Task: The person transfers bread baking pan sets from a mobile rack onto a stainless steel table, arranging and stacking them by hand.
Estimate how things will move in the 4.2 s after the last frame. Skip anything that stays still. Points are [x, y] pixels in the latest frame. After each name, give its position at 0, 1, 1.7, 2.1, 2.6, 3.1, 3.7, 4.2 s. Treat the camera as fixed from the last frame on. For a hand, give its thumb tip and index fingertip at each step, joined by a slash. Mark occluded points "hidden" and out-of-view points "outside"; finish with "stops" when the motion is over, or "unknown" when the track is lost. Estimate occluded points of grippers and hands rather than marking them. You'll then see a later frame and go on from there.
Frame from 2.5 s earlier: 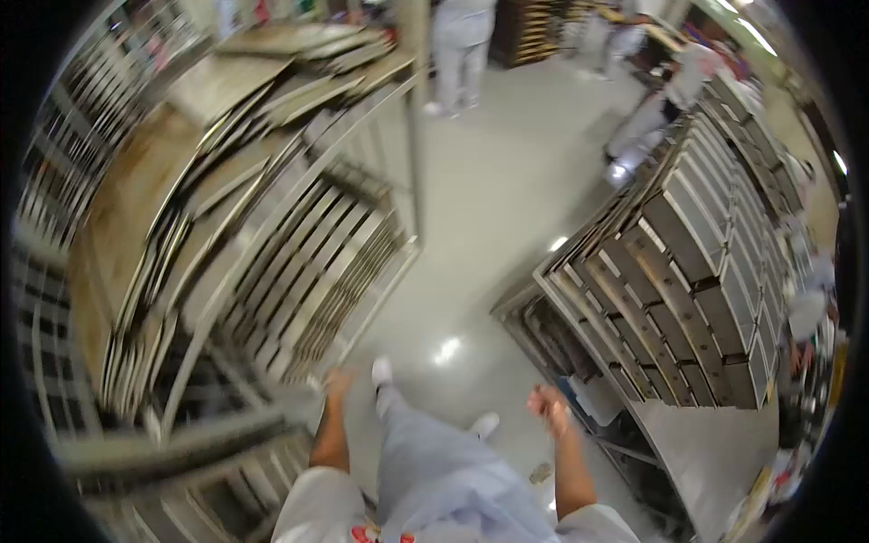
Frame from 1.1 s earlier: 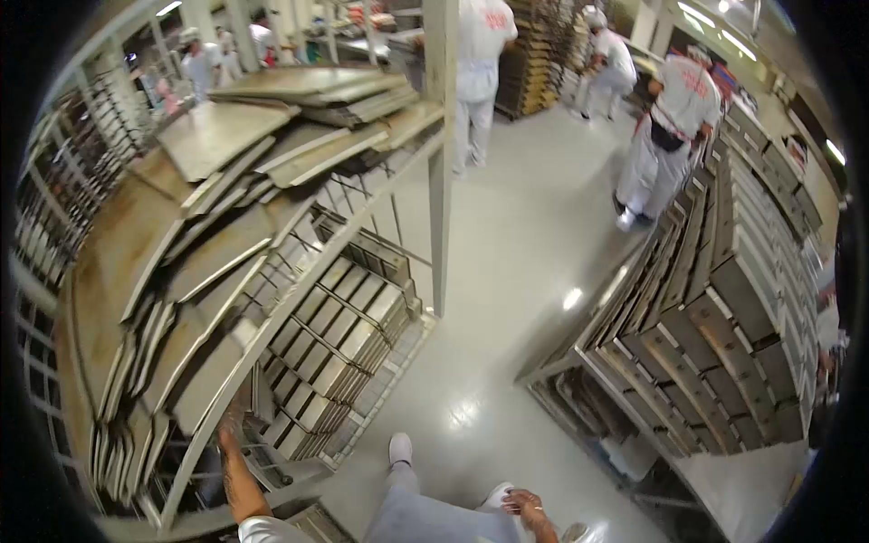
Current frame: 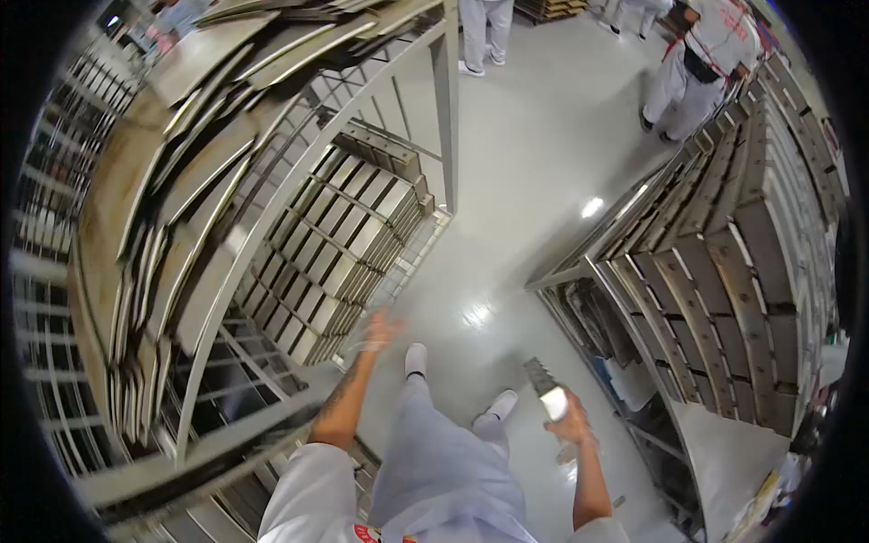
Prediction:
six-loaf metal pan set: [546, 388] [514, 482] [604, 515] outside hidden hidden hidden [833, 321]
six-loaf metal pan set: hidden [296, 244] [481, 387] [524, 392] [484, 384] [443, 387] [441, 415] [456, 413]
left hand: [405, 322]/[385, 305] [307, 275]/[293, 256] [437, 365]/[435, 343] [523, 386]/[516, 359] [488, 366]/[484, 350] [434, 375]/[430, 357] [422, 402]/[422, 388] [441, 401]/[439, 384]
right hand: [547, 424]/[563, 387] [530, 505]/[539, 498] [596, 538]/[611, 538] outside unknown

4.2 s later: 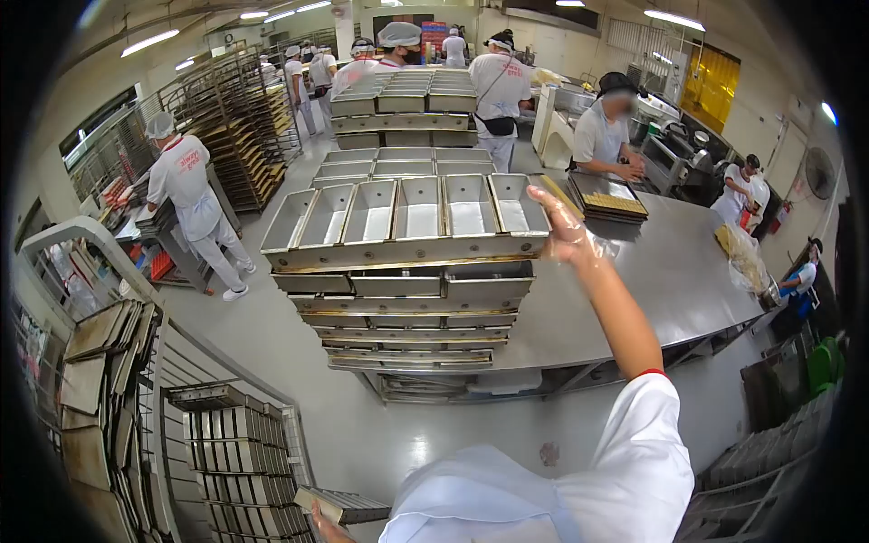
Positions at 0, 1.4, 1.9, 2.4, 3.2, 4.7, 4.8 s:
six-loaf metal pan set: [405, 220] hidden hidden hidden [399, 243] stops
six-loaf metal pan set: [342, 506] outside outside outside outside [404, 169] [402, 178]
left hand: [317, 503]/[318, 497] outside outside outside outside [299, 169]/[309, 162] [298, 175]/[307, 170]
right hand: [537, 184]/[518, 193] [358, 476]/[349, 472] [392, 523]/[400, 528] [421, 513]/[431, 520] [446, 395]/[413, 383] [499, 147]/[503, 156] [500, 157]/[504, 162]

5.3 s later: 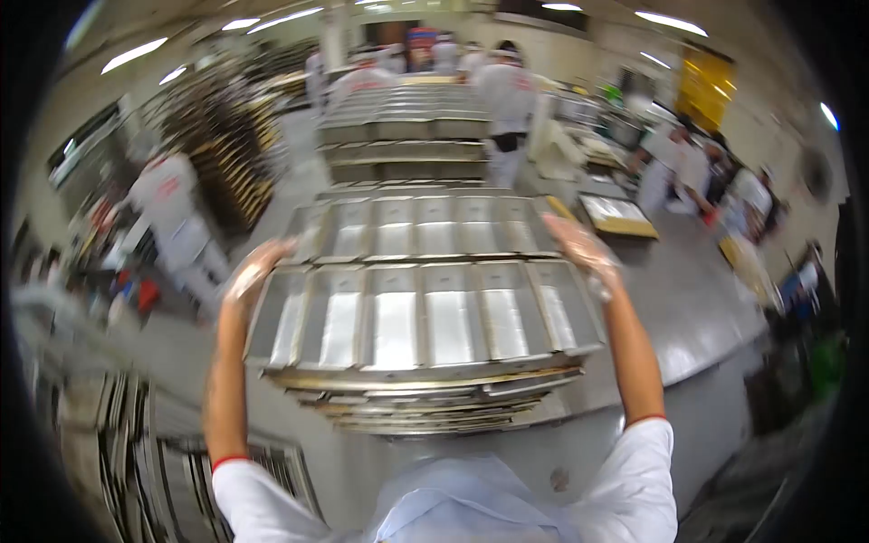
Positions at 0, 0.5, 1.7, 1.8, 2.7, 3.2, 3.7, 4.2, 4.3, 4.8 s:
six-loaf metal pan set: hidden [225, 475] [225, 475] [221, 479] [265, 535] [416, 530] [558, 469] [542, 301] [503, 226] [427, 149]
left hand: [283, 253]/[292, 244] [309, 454]/[315, 446] [262, 501]/[246, 499] [256, 503]/[238, 500] [248, 532]/[245, 526] outside/[417, 521] outside/[573, 513] [267, 249]/[303, 204] [241, 180]/[277, 158] [294, 153]/[306, 148]
right hand: [553, 224]/[550, 219] [688, 313]/[682, 286] [408, 530]/[414, 525] [415, 535]/[423, 532] [352, 498]/[353, 488] [493, 511]/[478, 507] [606, 519]/[601, 503] [720, 358]/[714, 329] [707, 279]/[699, 256] [552, 126]/[559, 133]

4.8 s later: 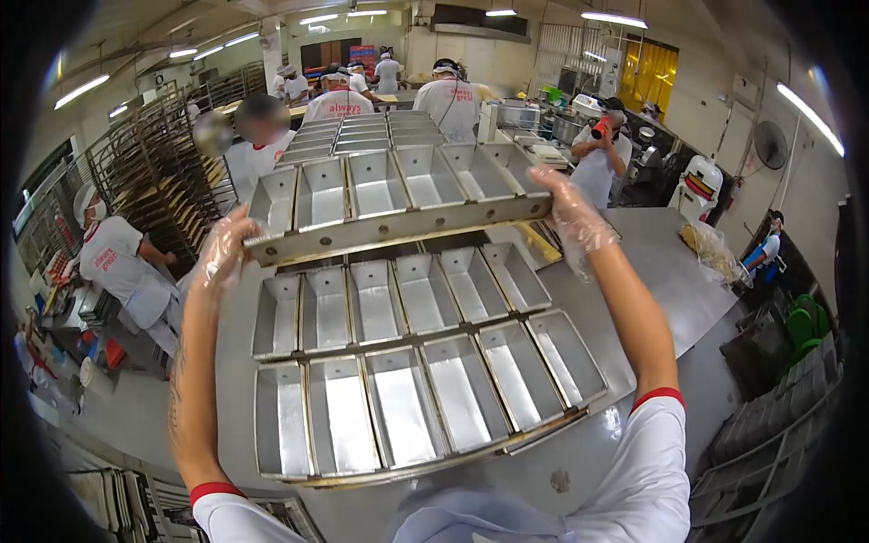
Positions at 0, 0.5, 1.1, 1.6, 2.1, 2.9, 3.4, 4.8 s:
six-loaf metal pan set: [396, 201] [387, 214] [382, 231] [390, 225] stops
six-loaf metal pan set: hidden hidden hidden hidden hidden [230, 538] [228, 531] [410, 539]
left hand: [252, 227]/[264, 216] [272, 244]/[277, 243] [268, 262]/[274, 263] [216, 441]/[225, 421] outside outside outside [251, 513]/[235, 519]
right hand: [535, 170]/[536, 170] [493, 189]/[501, 186] [501, 227]/[502, 231] [660, 347]/[644, 333] [547, 495]/[536, 497] outside outside outside/[473, 536]

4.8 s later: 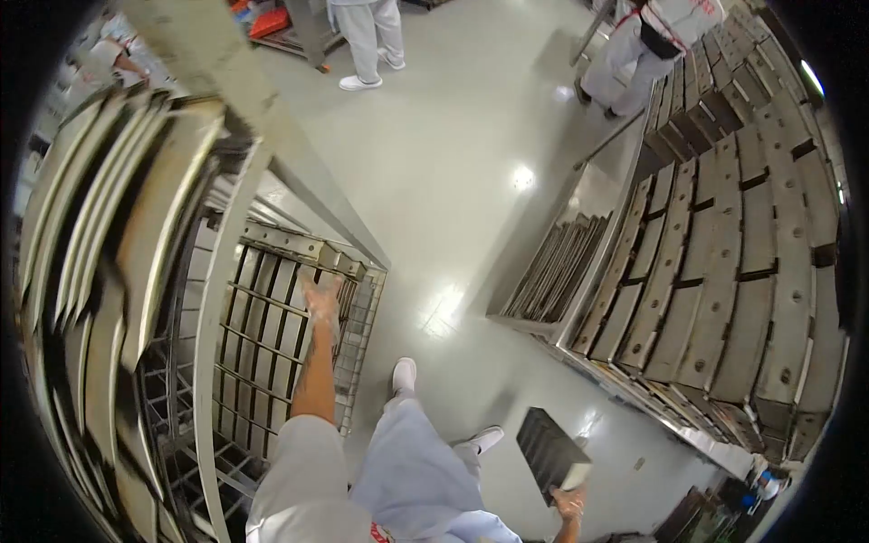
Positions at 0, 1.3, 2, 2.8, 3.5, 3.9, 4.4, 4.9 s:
six-loaf metal pan set: [553, 455] outside [723, 454] [739, 404] [724, 387] [730, 392] [738, 392] [738, 392]
six-loaf metal pan set: [288, 248] [506, 450] [543, 497] outside outside outside outside [727, 495]
left hand: [342, 280]/[308, 275] [501, 453]/[486, 421] [542, 500]/[529, 484] outside outside/[526, 542] outside/[546, 539] outside/[680, 540] unknown
right hand: [555, 490]/[574, 477] outside [691, 488]/[686, 475] [698, 424]/[691, 421] [678, 413]/[669, 407] [687, 418]/[668, 415] [665, 474]/[653, 465] [689, 502]/[685, 490]

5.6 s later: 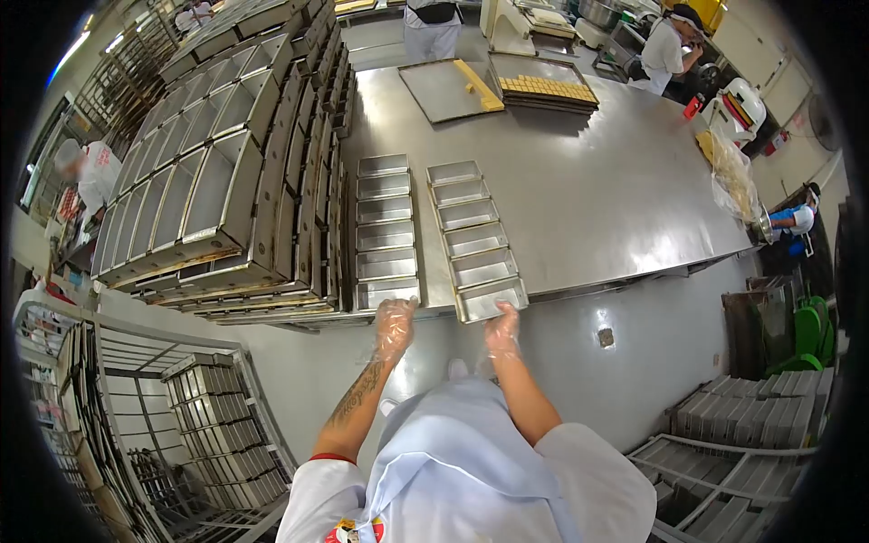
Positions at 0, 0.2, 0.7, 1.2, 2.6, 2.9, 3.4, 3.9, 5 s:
six-loaf metal pan set: [474, 238] [458, 224] [447, 225] [438, 239] [438, 239] hidden hidden hidden hidden
left hand: [411, 315]/[414, 300] [414, 304]/[412, 290] [408, 310]/[415, 302] [387, 349]/[382, 327] [297, 492]/[305, 491] [255, 474]/[264, 474] [248, 471]/[253, 479] [251, 475]/[251, 481] [249, 459]/[262, 471]
right hand: [501, 303]/[499, 296] [481, 283]/[478, 285] [467, 292]/[463, 300] [480, 327]/[483, 345] [239, 399]/[241, 399] [241, 369]/[243, 370] [251, 367]/[255, 371] [256, 374]/[261, 378] [268, 364]/[272, 367]

